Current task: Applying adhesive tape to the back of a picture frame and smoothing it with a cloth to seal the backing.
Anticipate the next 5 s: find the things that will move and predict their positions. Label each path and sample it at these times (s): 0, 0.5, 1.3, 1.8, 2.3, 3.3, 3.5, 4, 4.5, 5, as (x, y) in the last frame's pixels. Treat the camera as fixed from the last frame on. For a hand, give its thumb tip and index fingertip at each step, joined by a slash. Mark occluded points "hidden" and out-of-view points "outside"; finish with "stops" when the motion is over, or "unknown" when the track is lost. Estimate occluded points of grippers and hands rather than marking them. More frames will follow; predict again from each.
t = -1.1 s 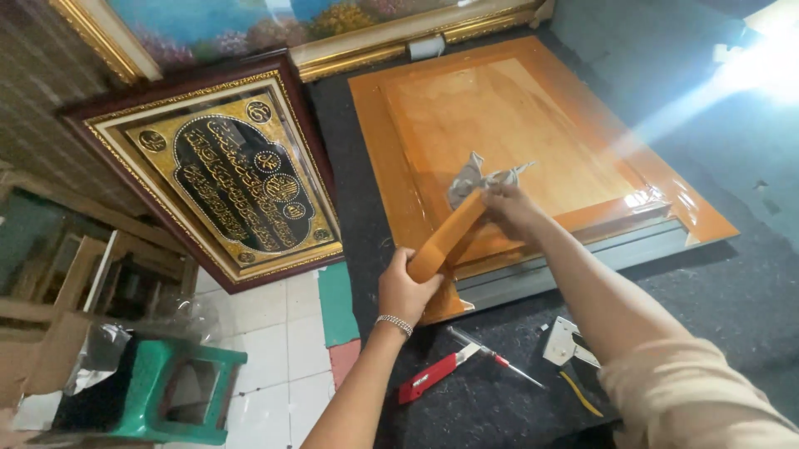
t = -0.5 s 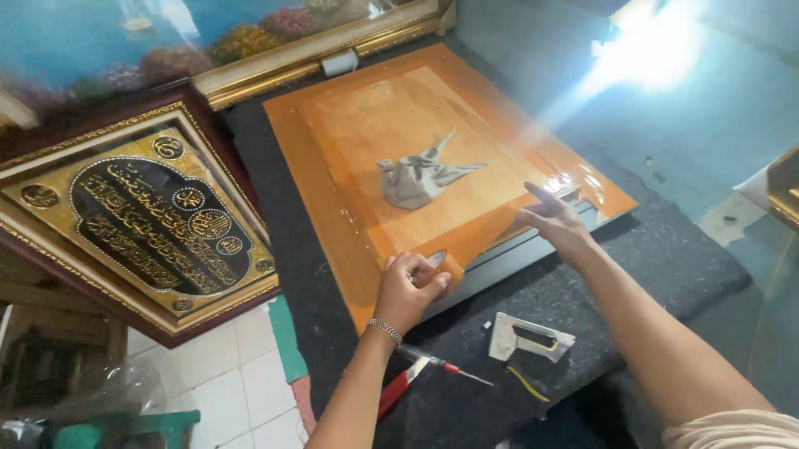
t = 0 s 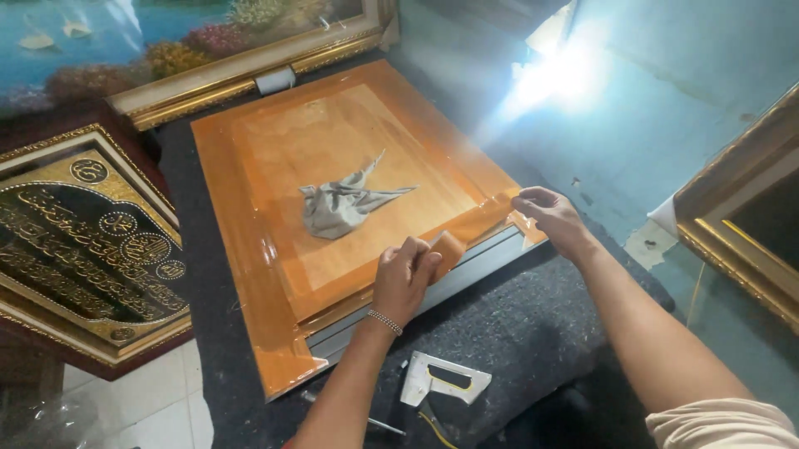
roll of brown adhesive tape: (443, 253) (411, 262) (411, 270) (409, 269) (410, 270) (252, 343) (241, 335) (236, 327) stops
red utility knife: (287, 445) (287, 445) (287, 445) (287, 445) (287, 445) (287, 445) (287, 445) (287, 445) (287, 445) outside
left hand: (444, 254)/(428, 264) (413, 268)/(408, 264) (435, 282)/(428, 278) (434, 282)/(426, 278) (435, 280)/(424, 276) (273, 362)/(258, 356) (265, 352)/(251, 347) (259, 346)/(243, 346) (259, 343)/(244, 346) (255, 351)/(233, 354)
right hand: (513, 199)/(518, 196) (516, 202)/(524, 181) (512, 207)/(514, 210) (514, 205)/(511, 209) (508, 199)/(510, 204) (511, 209)/(518, 193) (418, 233)/(412, 214) (307, 320)/(296, 298) (288, 327)/(296, 298) outside/(263, 419)

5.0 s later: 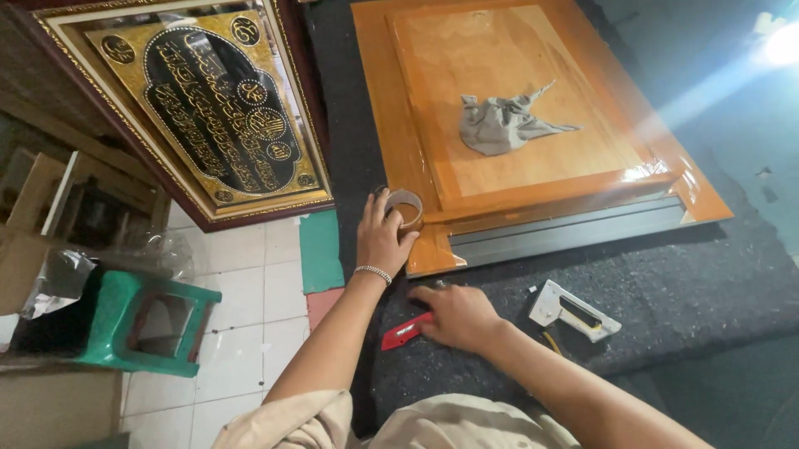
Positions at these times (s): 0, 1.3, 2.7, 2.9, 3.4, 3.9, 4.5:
roll of brown adhesive tape: (402, 210) (400, 210) (360, 238) stops
red utility knife: (407, 331) (451, 245) (496, 241) (495, 241) (464, 215) (465, 210) (474, 209)
left hand: (415, 233)/(398, 229) (410, 233)/(396, 226) (440, 220)/(436, 218) (440, 215)/(427, 212) (445, 216)/(436, 220) (443, 216)/(438, 220) (449, 218)/(442, 219)
right hand: (421, 325)/(414, 293) (440, 236)/(439, 240) (492, 260)/(502, 254) (492, 257)/(502, 253) (463, 227)/(470, 218) (468, 219)/(473, 215) (472, 222)/(481, 218)

